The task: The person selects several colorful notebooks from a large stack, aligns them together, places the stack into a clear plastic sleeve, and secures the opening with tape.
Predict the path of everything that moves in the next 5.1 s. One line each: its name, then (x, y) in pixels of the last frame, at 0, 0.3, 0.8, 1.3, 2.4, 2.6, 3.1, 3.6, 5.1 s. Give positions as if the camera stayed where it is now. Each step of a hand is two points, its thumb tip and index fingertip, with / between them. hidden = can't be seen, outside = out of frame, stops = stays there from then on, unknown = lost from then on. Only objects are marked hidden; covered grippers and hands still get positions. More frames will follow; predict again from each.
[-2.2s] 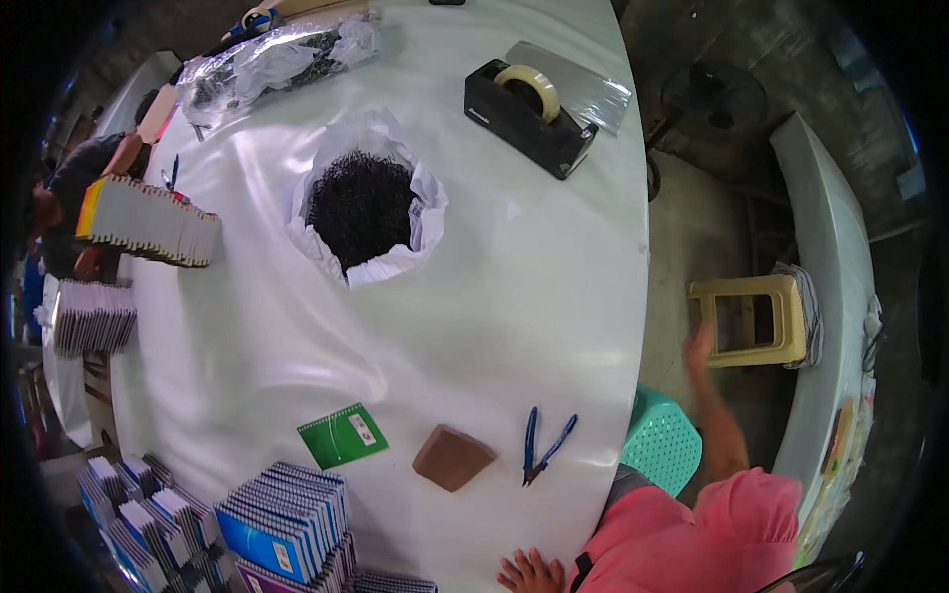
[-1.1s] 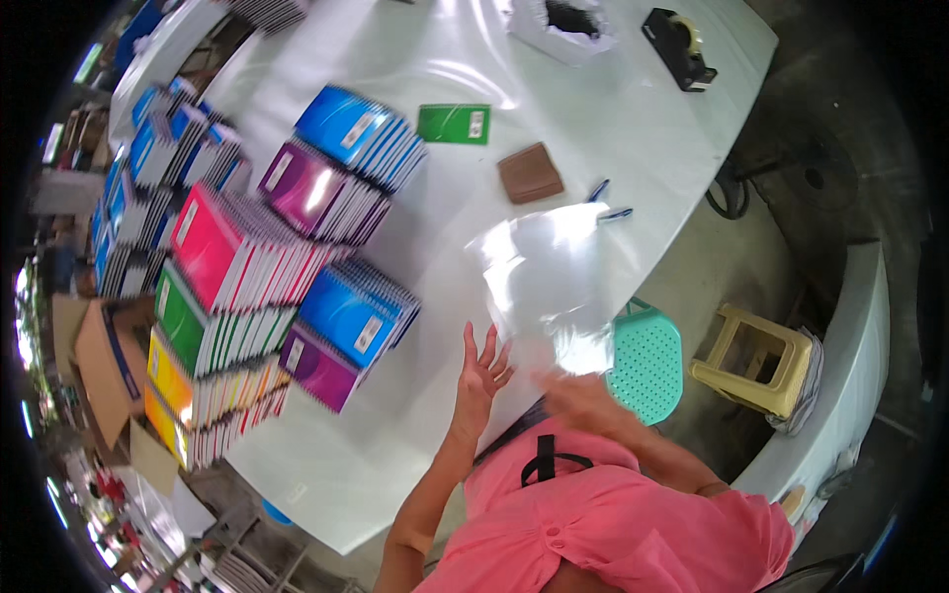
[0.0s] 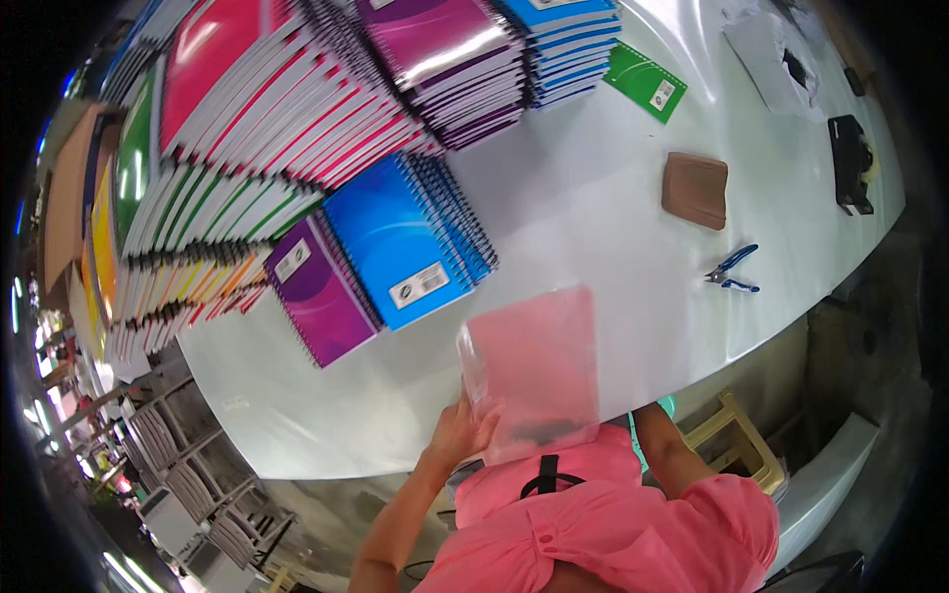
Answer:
clear plastic sheets: (531, 374) (541, 371) (524, 364) (521, 365) (514, 344) (510, 353) (510, 399) (643, 389) (555, 445)
left hand: (499, 413)/(470, 369) (506, 404)/(462, 356) (490, 398)/(444, 360) (490, 407)/(439, 366) (532, 417)/(547, 401) (530, 428)/(540, 415) (523, 439)/(483, 388) (571, 492)/(588, 466) (585, 501)/(542, 433)
right hand: (612, 368)/(620, 353) (618, 350)/(626, 332) (616, 362)/(622, 341) (619, 380)/(626, 357) (624, 405)/(613, 400) (587, 388)/(576, 382) (534, 450)/(531, 445) (672, 394)/(682, 372) (564, 487)/(548, 444)

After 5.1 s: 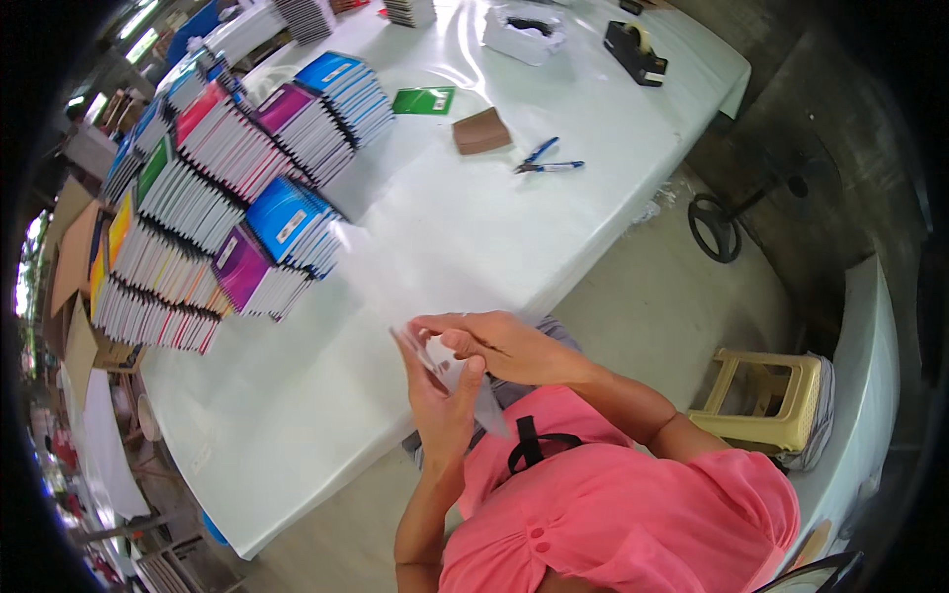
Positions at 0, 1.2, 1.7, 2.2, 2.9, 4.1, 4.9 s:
clear plastic sheets: (437, 334) (401, 331) (401, 319) stops
black tape dispenser: (635, 53) (635, 53) (635, 53) (635, 53) (627, 57) (483, 143) (472, 136)
left hand: (475, 354)/(415, 319) (329, 386)/(317, 381) (424, 342)/(386, 310) (399, 341)/(384, 311) unknown
right hand: (443, 345)/(422, 325) (475, 266)/(462, 240) (509, 208)/(496, 177) (579, 141)/(585, 108) (623, 74)/(655, 72) (500, 185)/(535, 159) (328, 102)/(303, 85)

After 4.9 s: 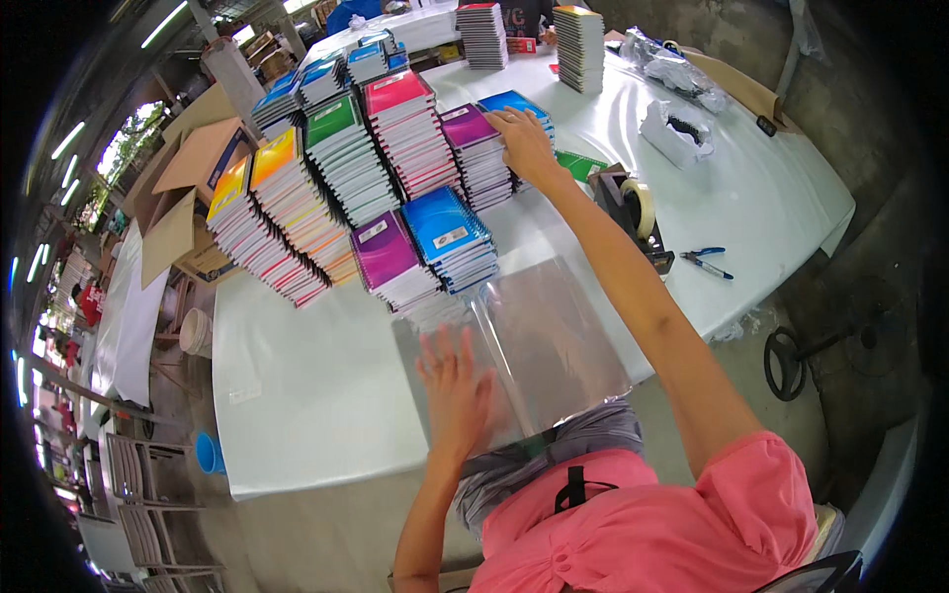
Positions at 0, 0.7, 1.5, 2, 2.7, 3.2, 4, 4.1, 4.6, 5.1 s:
purple spiral notebook: (467, 126) (464, 245) (396, 348) (374, 362) hidden hidden hidden hidden hidden hidden
blue spiral notebook: (443, 224) (443, 224) (400, 336) (376, 355) (382, 314) (394, 266) hidden hidden hidden hidden
purple spiral notebook: (384, 249) (384, 249) (384, 249) (381, 251) (373, 300) (384, 250) hidden hidden hidden hidden
pink spiral notebook: (396, 92) (396, 92) (396, 92) (396, 92) (398, 86) (337, 157) (348, 258) (345, 265) (334, 261) (328, 275)
green spiral notebook: (331, 120) (331, 120) (331, 120) (331, 120) (331, 120) (331, 120) (329, 122) (317, 130) (305, 281) (293, 297)
yellow-orange spiral notebook: (274, 156) (274, 156) (274, 156) (274, 156) (274, 156) (274, 156) (274, 156) (274, 156) (274, 153) (281, 283)
left hand: (486, 372)/(466, 331) (426, 252)/(458, 235) (380, 346)/(388, 330) (358, 370)/(362, 356) (343, 317)/(351, 304) (350, 256)/(360, 244) (314, 265)/(331, 252) (295, 273)/(327, 255) (284, 289)/(298, 275) (263, 309)/(285, 286)
right hand: (509, 141)/(492, 116) (507, 265)/(496, 251) (428, 336)/(408, 313) (406, 280)/(381, 268) (390, 115)/(381, 94) (383, 141)/(363, 133) (349, 135)/(342, 132) (342, 154)/(335, 151) (283, 172)/(280, 167) (266, 232)/(253, 234)

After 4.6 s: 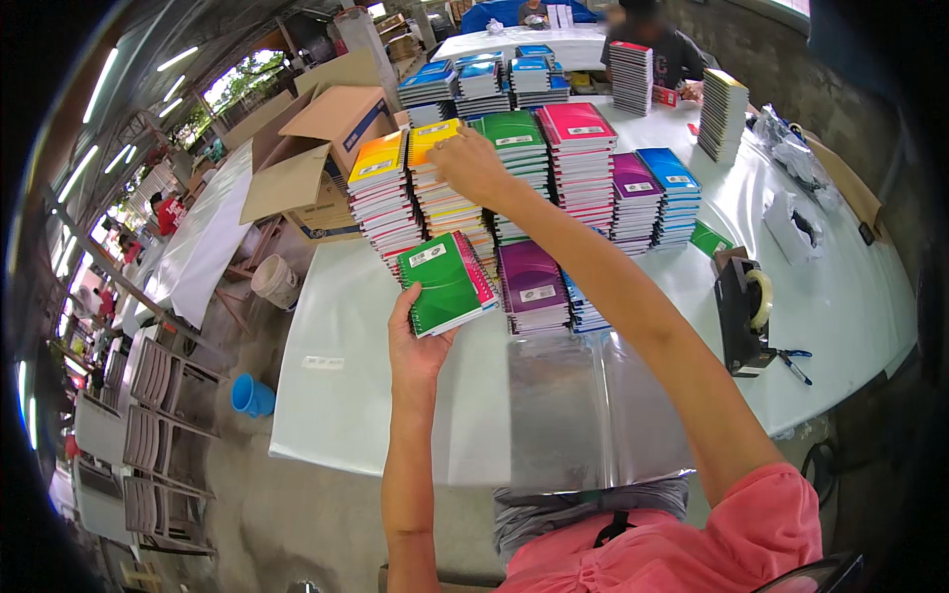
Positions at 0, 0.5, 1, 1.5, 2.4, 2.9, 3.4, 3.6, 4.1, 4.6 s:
green spiral notebook: (442, 283) (426, 296) (397, 317) hidden hidden hidden hidden hidden hidden hidden
yellow-orange spiral notebook: (433, 142) (421, 279) (429, 309) (519, 354) hidden hidden hidden hidden hidden hidden
yellow-orange spiral notebook: (378, 157) (378, 157) (372, 164) (475, 335) (540, 347) (488, 372) (492, 383) (491, 385) (532, 398) (562, 386)
purple spiral notebook: (531, 276) (531, 276) (531, 276) (531, 276) (531, 276) (523, 275) (504, 359) (501, 362) (524, 389) (555, 375)
blue spiral notebook: (581, 294) (581, 294) (581, 294) (581, 294) (581, 294) (581, 294) (581, 294) (585, 273) (556, 366) (593, 354)
blue spiral notebook: (667, 169) (667, 169) (667, 169) (667, 169) (667, 169) (667, 169) (667, 169) (667, 169) (667, 169) (687, 161)
left hand: (415, 284)/(430, 273) (388, 297)/(416, 280) (396, 307)/(410, 297) (426, 324)/(462, 303) (514, 365)/(513, 336) (456, 381)/(469, 363) (466, 380)/(483, 362) (465, 385)/(481, 367) (503, 392)/(524, 372) (538, 378)/(548, 359)
right hand: (439, 164)/(436, 158) (419, 222)/(406, 220) (389, 175)/(384, 169) (484, 287)/(471, 288) (541, 357)/(557, 307) (537, 309)/(525, 287) (532, 374)/(522, 350) (580, 312)/(575, 280) (578, 353)/(562, 324) (687, 161)/(703, 149)

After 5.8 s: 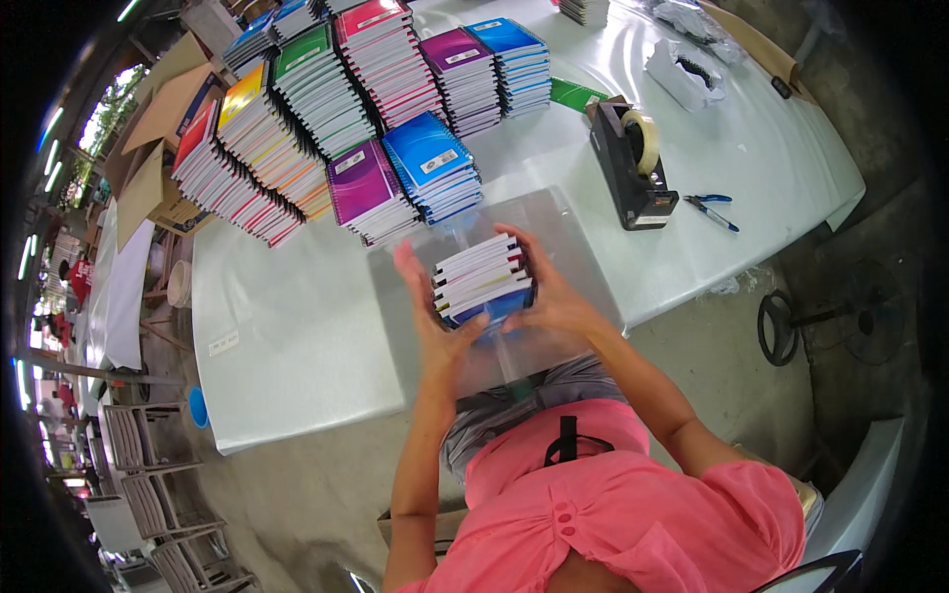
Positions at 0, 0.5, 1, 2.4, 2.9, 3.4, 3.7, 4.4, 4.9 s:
blue spiral notebook: (491, 307) (496, 311) hidden hidden hidden hidden (484, 313) (485, 288) (487, 288)
bundle of assorted spiral notebooks: (483, 282) (486, 289) (473, 306) (498, 303) (505, 308) (502, 304) (482, 288) stops
left hand: (498, 318)/(404, 247) (504, 326)/(438, 265) (490, 335)/(429, 285) (488, 343)/(444, 284) (490, 342)/(440, 287) (486, 340)/(443, 288) (473, 322)/(431, 277) (470, 291)/(461, 272) (462, 293)/(450, 275)
right hand: (496, 331)/(503, 229) (543, 324)/(551, 229) (652, 317)/(646, 328) (503, 346)/(506, 259) (503, 352)/(509, 265) (504, 348)/(508, 263) (487, 323)/(500, 250) (502, 261)/(508, 268) (528, 269)/(544, 253)

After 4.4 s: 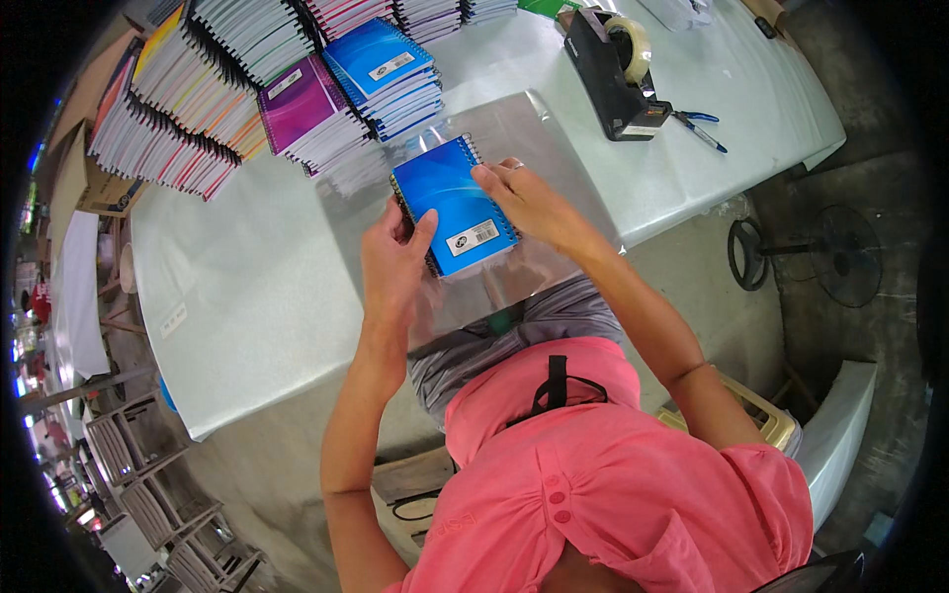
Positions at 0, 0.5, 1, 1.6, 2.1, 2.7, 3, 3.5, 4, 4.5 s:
left hand: (435, 210)/(422, 190) (426, 214)/(409, 195) (402, 227)/(382, 208) (399, 203)/(372, 185) (437, 199)/(392, 176) (385, 311)/(354, 271) (387, 315)/(375, 278) (463, 320)/(483, 286) (427, 230)/(397, 204) (412, 227)/(387, 203)
right hand: (471, 173)/(476, 182) (502, 181)/(517, 164) (582, 198)/(598, 187) (540, 206)/(539, 182) (515, 237)/(490, 220) (499, 249)/(473, 249) (503, 247)/(471, 246) (430, 252)/(453, 241) (443, 244)/(460, 237) (438, 253)/(464, 245)

